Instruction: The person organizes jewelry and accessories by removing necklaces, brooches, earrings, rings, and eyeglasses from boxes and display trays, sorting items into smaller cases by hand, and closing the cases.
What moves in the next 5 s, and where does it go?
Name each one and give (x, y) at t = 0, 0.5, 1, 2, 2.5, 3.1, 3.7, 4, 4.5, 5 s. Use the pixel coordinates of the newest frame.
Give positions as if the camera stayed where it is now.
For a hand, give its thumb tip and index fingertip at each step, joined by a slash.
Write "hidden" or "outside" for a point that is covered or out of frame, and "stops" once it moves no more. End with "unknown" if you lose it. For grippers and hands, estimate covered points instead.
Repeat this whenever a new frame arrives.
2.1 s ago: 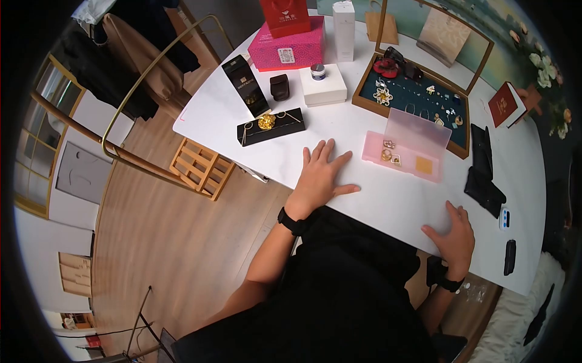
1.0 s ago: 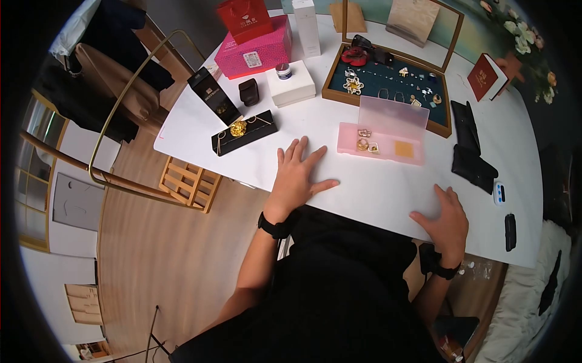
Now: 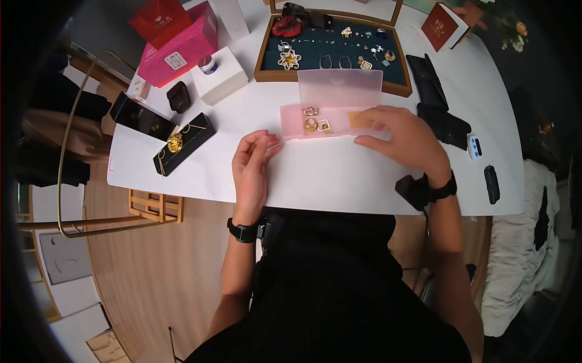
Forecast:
gold square-frame earring: (325, 126) (322, 125) (328, 126) (312, 143) (313, 143) (314, 144) (319, 143) stops
left hand: (261, 140)/(267, 133) (262, 142)/(265, 133) (308, 148)/(303, 130) (308, 149)/(309, 131) (307, 149)/(309, 131) (313, 155)/(314, 136) (322, 158)/(318, 137) (321, 160)/(321, 144) (320, 158)/(318, 145) (311, 157)/(318, 141)
right hand: (364, 139)/(364, 120) (331, 127)/(331, 122) (332, 123)/(330, 122) (323, 149)/(318, 139) (323, 147)/(315, 134) (324, 146)/(318, 136) (327, 137)/(319, 133) (327, 137)/(318, 133) (327, 142)/(320, 136) (329, 134)/(318, 130)

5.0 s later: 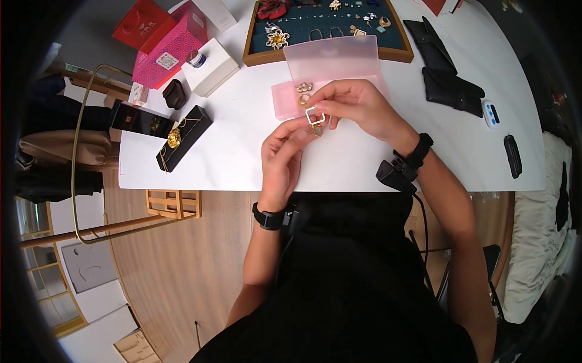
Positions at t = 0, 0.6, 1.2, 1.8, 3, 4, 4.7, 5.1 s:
gold square-frame earring: (316, 120) (316, 120) (312, 119) (310, 116) (308, 120) (291, 115) (297, 116) (301, 118)
gold round hoop earring: (304, 100) (304, 100) (304, 100) (304, 100) hidden (303, 102) (311, 115) (314, 123)
left hand: (304, 133)/(309, 116) (308, 132)/(315, 118) (309, 131)/(308, 117) (309, 133)/(305, 120) (311, 131)/(310, 117) (279, 121)/(294, 112) (288, 124)/(299, 112) (292, 124)/(304, 115)
right hand: (320, 106)/(309, 104) (319, 106)/(310, 102) (318, 117)/(308, 108) (317, 121)/(305, 104) (315, 120)/(304, 107) (311, 103)/(311, 99) (324, 116)/(317, 111) (325, 129)/(318, 119)

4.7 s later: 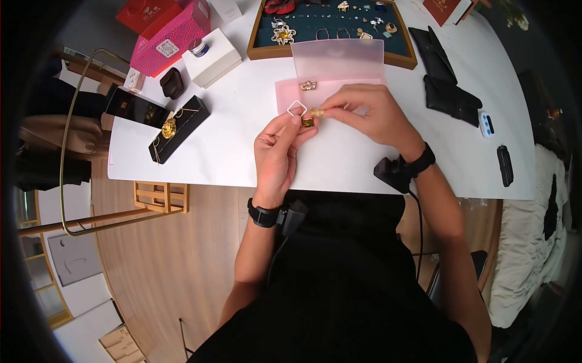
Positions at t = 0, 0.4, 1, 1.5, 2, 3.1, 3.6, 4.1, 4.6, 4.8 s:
gold square-frame earring: (301, 113) (306, 115) (303, 117) (303, 120) stops
gold round hoop earring: (317, 113) (319, 121) (320, 124) (317, 131) stops
left hand: (293, 120)/(303, 109) (296, 121)/(308, 113) (305, 126)/(309, 113) (301, 127)/(308, 118) (304, 130)/(311, 119) (305, 131)/(306, 119) (309, 133)/(307, 120) (304, 131)/(307, 119) (310, 131)/(312, 118) (308, 129)/(312, 118)
right hand: (331, 114)/(323, 109) (329, 128)/(323, 118) (326, 131)/(322, 115) (329, 124)/(322, 117) (330, 120)/(326, 116) (322, 127)/(318, 126) stops

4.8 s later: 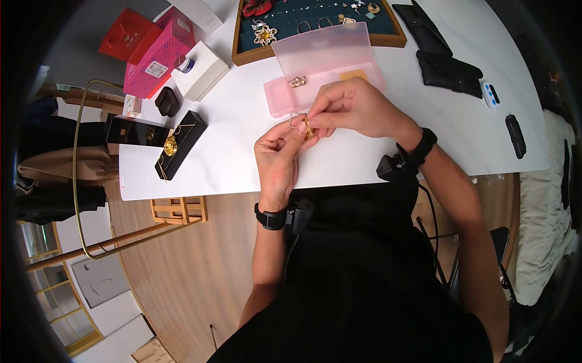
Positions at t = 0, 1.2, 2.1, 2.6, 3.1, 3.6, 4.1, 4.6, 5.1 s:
gold round hoop earring: (308, 128) (304, 118) (316, 116) (315, 118) (313, 120) (312, 122) hidden hidden hidden
left hand: (300, 127)/(303, 115) (298, 126)/(299, 114) (287, 118)/(302, 110) (290, 123)/(303, 119) (294, 122)/(301, 111) (294, 126)/(299, 116) (285, 121)/(291, 112) (292, 121)/(296, 114) (292, 123)/(296, 117)
right hand: (315, 121)/(310, 120) (311, 122)/(310, 115) (316, 111)/(313, 110) (318, 110)/(315, 106) (315, 120)/(313, 117) stops

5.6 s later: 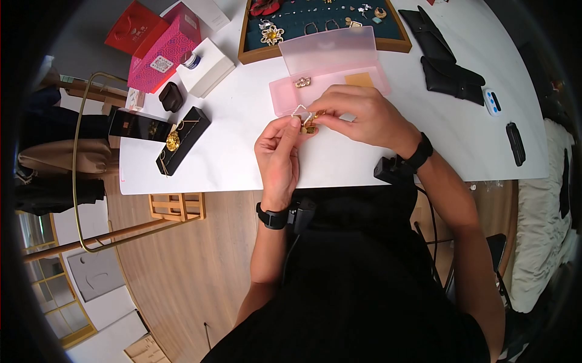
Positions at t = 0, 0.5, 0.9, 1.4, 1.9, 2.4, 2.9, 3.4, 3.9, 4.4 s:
gold square-frame earring: (305, 119) (307, 124) (307, 128) (304, 126) (307, 124) (306, 119) (306, 117) (305, 120) (301, 118) (292, 117)
gold round hoop earring: (316, 116) (315, 125) (315, 133) (310, 130) (314, 133) (309, 127) (315, 130) (321, 132) (310, 125) (307, 123)
left hand: (292, 121)/(299, 115) (295, 124)/(303, 117) (297, 128)/(304, 122) (296, 123)/(303, 117) (299, 125)/(308, 120) (308, 130)/(309, 119) (307, 130)/(309, 119) (308, 132)/(308, 123) (306, 129)/(306, 122) (280, 120)/(291, 112)

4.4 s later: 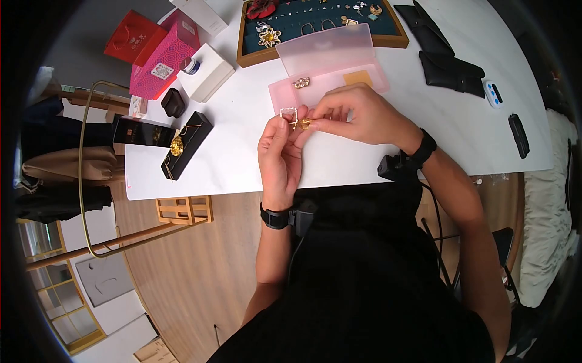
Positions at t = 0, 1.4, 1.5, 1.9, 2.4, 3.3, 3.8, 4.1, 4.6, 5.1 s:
gold square-frame earring: (292, 118) (310, 121) (311, 122) (313, 111) (317, 117) (315, 112) (307, 144) (318, 149) (320, 128) (322, 111)
gold round hoop earring: (306, 123) (320, 137) (323, 136) (322, 134) (320, 132) (323, 119) (307, 156) (322, 155) (318, 143) (319, 125)
left hand: (280, 122)/(291, 114) (305, 124)/(314, 116) (299, 124)/(312, 115) (263, 118)/(306, 100) (257, 120)/(313, 105) (323, 131)/(306, 104) (305, 130)/(311, 152) (310, 134)/(335, 146) (294, 122)/(346, 131) (310, 127)/(333, 120)
right hand: (317, 127)/(316, 121) (318, 121)/(320, 116) (319, 123)/(320, 120) (325, 105)/(323, 102) (324, 107)/(320, 105) (321, 108)/(322, 110) (319, 122)/(308, 120) (320, 138)/(317, 134) (319, 112)/(321, 113) (319, 101)/(320, 100)

